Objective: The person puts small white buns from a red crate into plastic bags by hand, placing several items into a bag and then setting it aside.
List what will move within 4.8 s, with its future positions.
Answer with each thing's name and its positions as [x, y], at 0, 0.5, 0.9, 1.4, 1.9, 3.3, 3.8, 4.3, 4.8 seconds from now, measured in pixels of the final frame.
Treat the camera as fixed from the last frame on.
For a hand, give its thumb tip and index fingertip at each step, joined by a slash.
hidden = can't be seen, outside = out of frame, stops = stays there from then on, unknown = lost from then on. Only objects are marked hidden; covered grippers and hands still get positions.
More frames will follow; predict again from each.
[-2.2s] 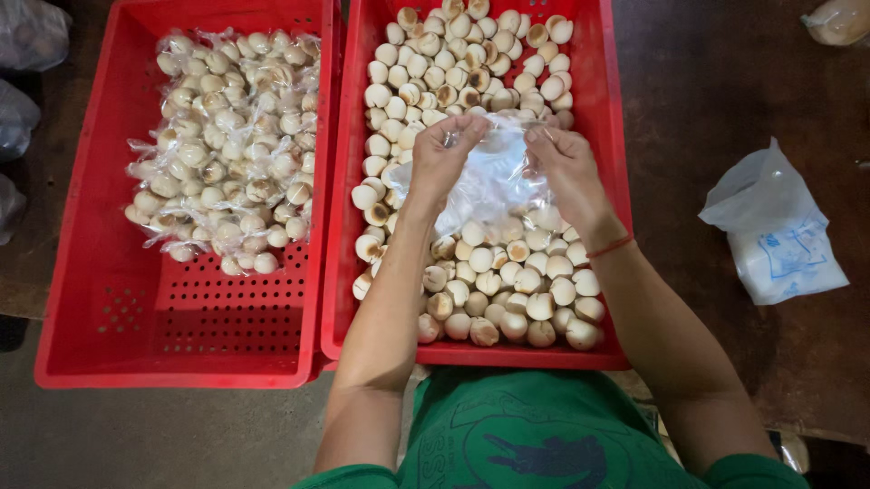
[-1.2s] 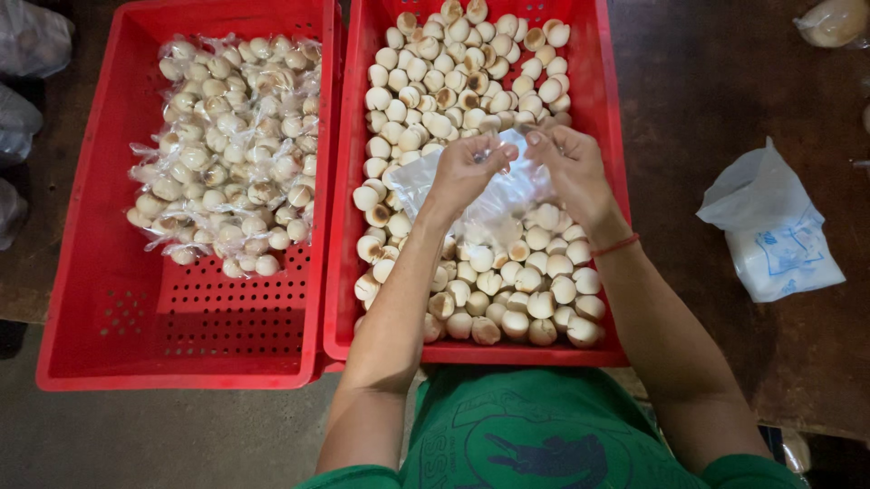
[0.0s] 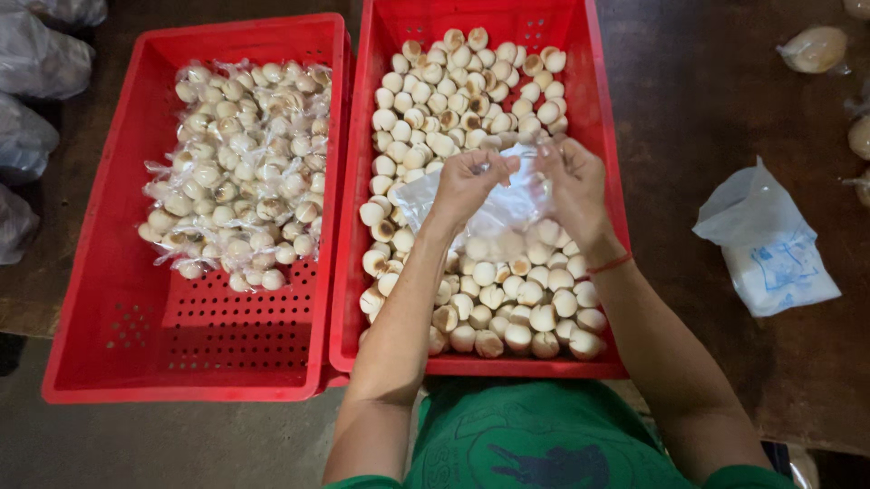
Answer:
clear plastic bag: [514, 201] [513, 199] [513, 196] [514, 210] [503, 204] [405, 126] [387, 135] [415, 149] [460, 162]
handful of small white buns: hidden hidden hidden hidden hidden hidden [481, 93] [488, 123] [478, 152]
left hand: [513, 162]/[510, 179] [514, 161]/[514, 163] [512, 159]/[507, 172] [506, 153]/[515, 154] [496, 145]/[506, 154] [416, 142]/[426, 112] [425, 145]/[410, 107] [433, 163]/[414, 122] [458, 173]/[461, 125]
right hand: [544, 145]/[538, 166] [545, 143]/[540, 162] [550, 139]/[540, 157] [517, 163]/[519, 160] [501, 151]/[499, 147] [461, 82]/[471, 51] [474, 104]/[472, 86] [488, 127]/[483, 126] [525, 182]/[492, 171]

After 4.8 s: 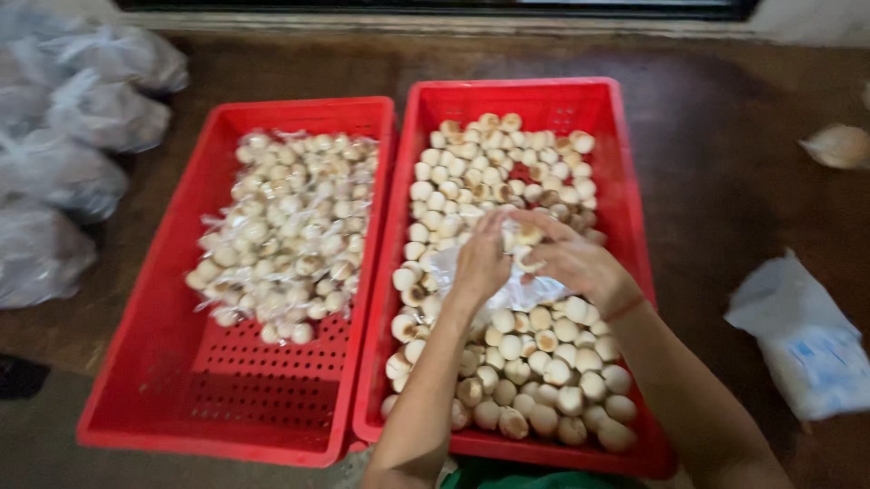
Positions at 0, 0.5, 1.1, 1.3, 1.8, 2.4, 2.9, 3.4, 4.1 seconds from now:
clear plastic bag: [500, 242] [503, 231] [509, 220] [503, 224] [510, 239] [539, 262] [520, 267] [547, 261] [528, 250]
handful of small white buns: [525, 240] [532, 229] [511, 217] [505, 213] [509, 221] [540, 266] [546, 266] [552, 266] [533, 247]
left hand: [498, 252]/[503, 209] [507, 249]/[510, 203] [515, 241]/[515, 197] [500, 231]/[501, 190] [492, 245]/[491, 241] [523, 229]/[522, 231] [516, 251]/[521, 250] [540, 233]/[545, 219] [528, 232]/[529, 229]
right hand: [569, 271]/[536, 257] [516, 255]/[521, 201] [545, 255]/[526, 239] [535, 254]/[533, 254] [542, 260]/[540, 271] [579, 230]/[569, 230] [532, 255]/[531, 252] [553, 230]/[547, 227] [545, 233]/[543, 220]

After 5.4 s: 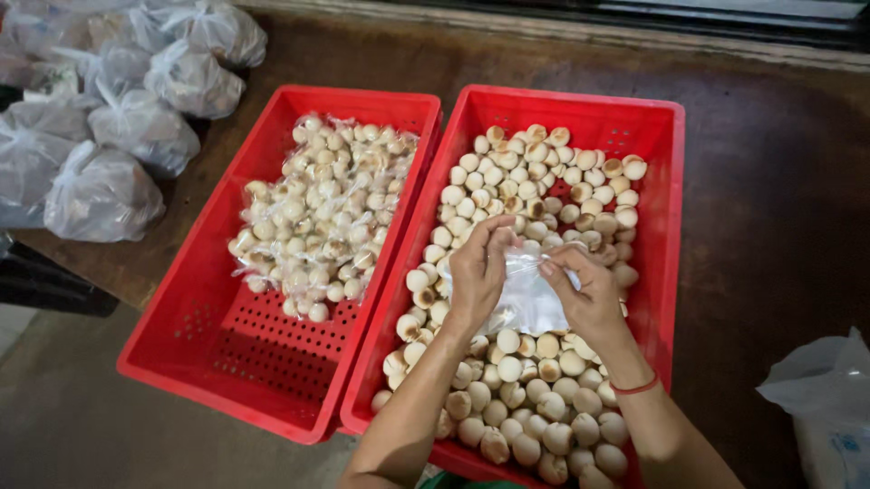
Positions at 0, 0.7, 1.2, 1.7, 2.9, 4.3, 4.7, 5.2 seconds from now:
clear plastic bag: [527, 258] [528, 290] [531, 295] [509, 275] [460, 229] [493, 244] [510, 208] [498, 272]
handful of small white buns: hidden hidden hidden hidden [575, 192] [495, 230] [515, 184] [524, 243]
left hand: [504, 231]/[510, 216] [525, 248]/[523, 249] [514, 248]/[510, 248] [497, 237]/[496, 241] [476, 237]/[483, 220] [485, 261]/[492, 207] [484, 239]/[484, 224] [492, 244]/[503, 249]
right hand: [540, 269]/[546, 273] [564, 253]/[587, 237] [578, 246]/[584, 243] [579, 219]/[579, 221] [576, 199]/[578, 181] [533, 261]/[523, 243] [544, 237]/[539, 243] [513, 272]/[505, 268]

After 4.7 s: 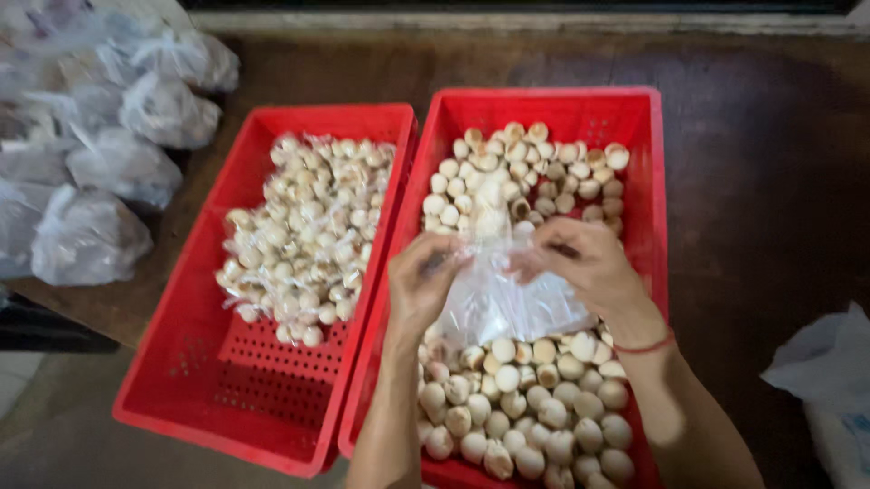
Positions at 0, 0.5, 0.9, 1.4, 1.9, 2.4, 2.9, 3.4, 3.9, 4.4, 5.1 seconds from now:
clear plastic bag: [489, 224] [485, 288] [518, 291] [499, 285] [421, 262] [223, 371] stops
clear plastic bag: hidden hidden hidden hidden hidden hidden [488, 276] [497, 284] [491, 295] [452, 242] [438, 237]
handful of small white buns: [491, 201] [507, 258] [519, 301] [502, 290] [428, 267] hidden hidden hidden hidden hidden hidden
left hand: [467, 258]/[464, 243] [477, 261]/[488, 264] [499, 269]/[499, 256] [480, 256]/[490, 258] [377, 244]/[378, 243] [449, 245]/[445, 241] [474, 248]/[476, 236] [494, 270]/[497, 274] [474, 251]/[478, 262] [447, 244]/[455, 231] [453, 246]/[449, 224]
right hand: [525, 252]/[521, 258] [499, 288]/[490, 285] [514, 253]/[507, 250] [498, 263]/[496, 248] [486, 263]/[486, 256] [464, 313]/[466, 291] [518, 236]/[508, 243] [504, 252]/[505, 254] [499, 254]/[507, 251] [531, 258]/[540, 233] [544, 255]/[547, 228]

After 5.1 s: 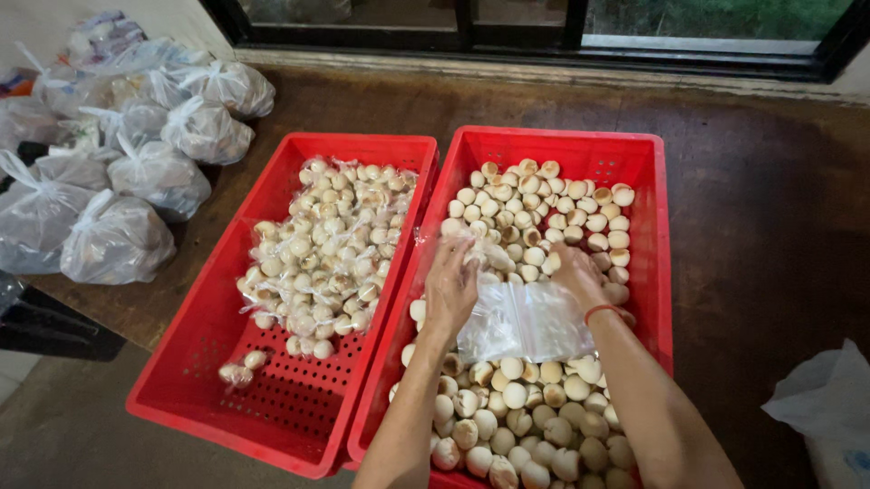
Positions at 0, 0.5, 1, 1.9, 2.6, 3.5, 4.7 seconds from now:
clear plastic bag: [459, 251] [454, 255] [479, 276] [483, 266] [501, 276] [492, 283] [496, 281]
handful of small white buns: [555, 262] [559, 248] [509, 267] [483, 254] hidden hidden [499, 286]
left hand: [473, 261]/[471, 239] [472, 266]/[462, 240] [494, 294]/[494, 254] [477, 271]/[474, 231] [482, 271]/[480, 262] [484, 274]/[493, 282] [495, 268]/[498, 273]
right hand: [555, 280]/[558, 255] [556, 267]/[557, 242] [496, 284]/[496, 259] [505, 287]/[502, 270] [526, 268]/[526, 270] [506, 293]/[497, 290] [504, 269]/[501, 264]

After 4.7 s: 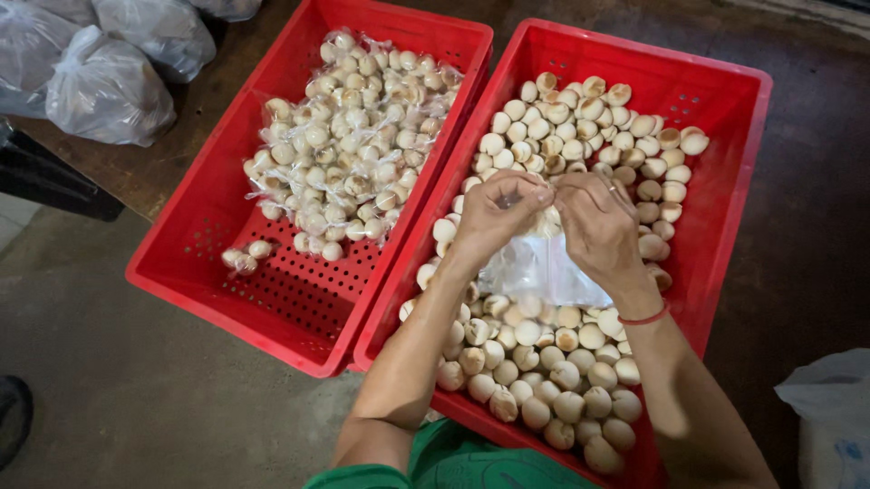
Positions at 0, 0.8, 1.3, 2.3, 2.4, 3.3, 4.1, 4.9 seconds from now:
clear plastic bag: [544, 211] [461, 172] hidden hidden hidden hidden hidden hidden
clear plastic bag: hidden hidden [535, 192] [538, 225] [538, 228] [529, 179] [509, 183] [534, 217]
handful of small white buns: hidden hidden hidden hidden hidden [595, 168] [601, 174] [560, 218]
left hand: [545, 195]/[545, 202] [466, 166]/[446, 116] [524, 172]/[524, 162] [542, 193]/[538, 202] [538, 194]/[541, 196] [510, 171]/[523, 169] [508, 184]/[513, 157] [546, 221]/[558, 173]
right hand: [560, 199]/[559, 192] [536, 209]/[542, 187] [582, 186]/[574, 180] [545, 193]/[567, 184] [543, 197]/[562, 184] [585, 162]/[610, 148] [590, 184]/[595, 162] [557, 209]/[557, 191]

